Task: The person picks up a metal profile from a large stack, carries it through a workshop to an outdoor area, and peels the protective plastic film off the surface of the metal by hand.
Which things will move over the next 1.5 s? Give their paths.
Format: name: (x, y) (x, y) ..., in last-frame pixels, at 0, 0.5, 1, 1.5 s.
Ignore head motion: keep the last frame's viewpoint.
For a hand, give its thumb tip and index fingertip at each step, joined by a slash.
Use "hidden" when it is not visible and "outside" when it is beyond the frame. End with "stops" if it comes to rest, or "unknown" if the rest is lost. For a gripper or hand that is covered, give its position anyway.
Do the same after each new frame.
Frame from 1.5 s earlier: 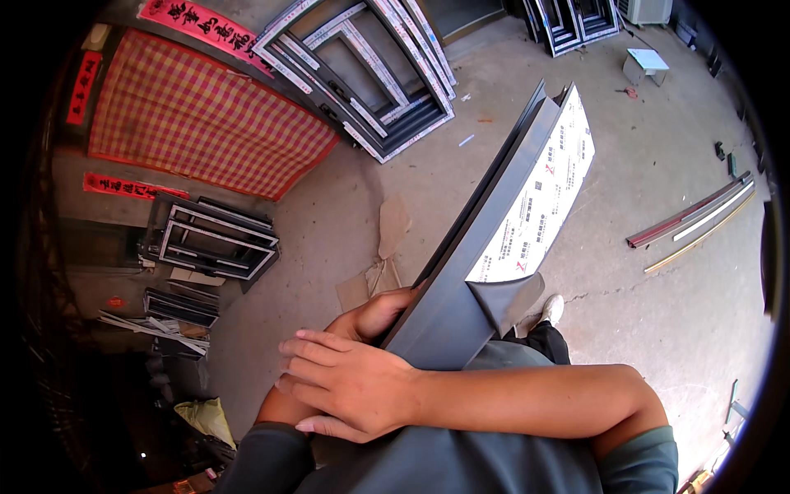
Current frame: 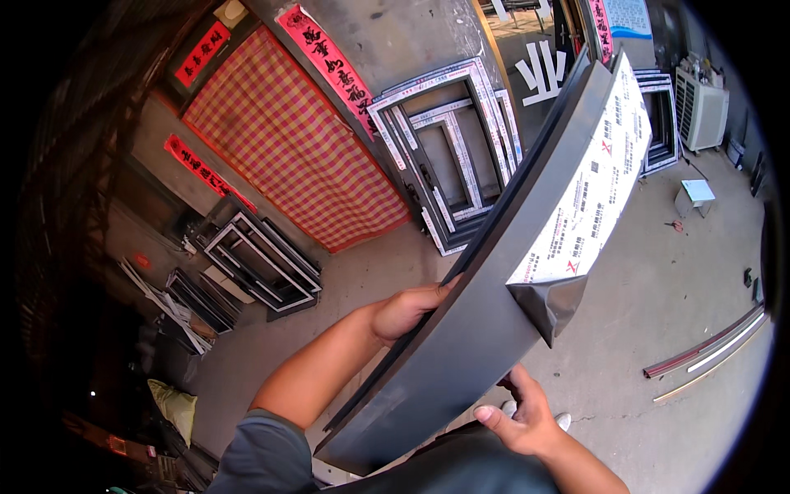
dark gray metal profile with partly peeled white film: (494, 290) (578, 364) (614, 431) outside
left hand: (451, 278)/(483, 302) (598, 319)/(574, 342) (649, 404)/(622, 405) (639, 483)/(666, 446)
right hand: (477, 407)/(486, 374) (539, 422)/(560, 369) (607, 464)/(608, 418) outside/(647, 485)

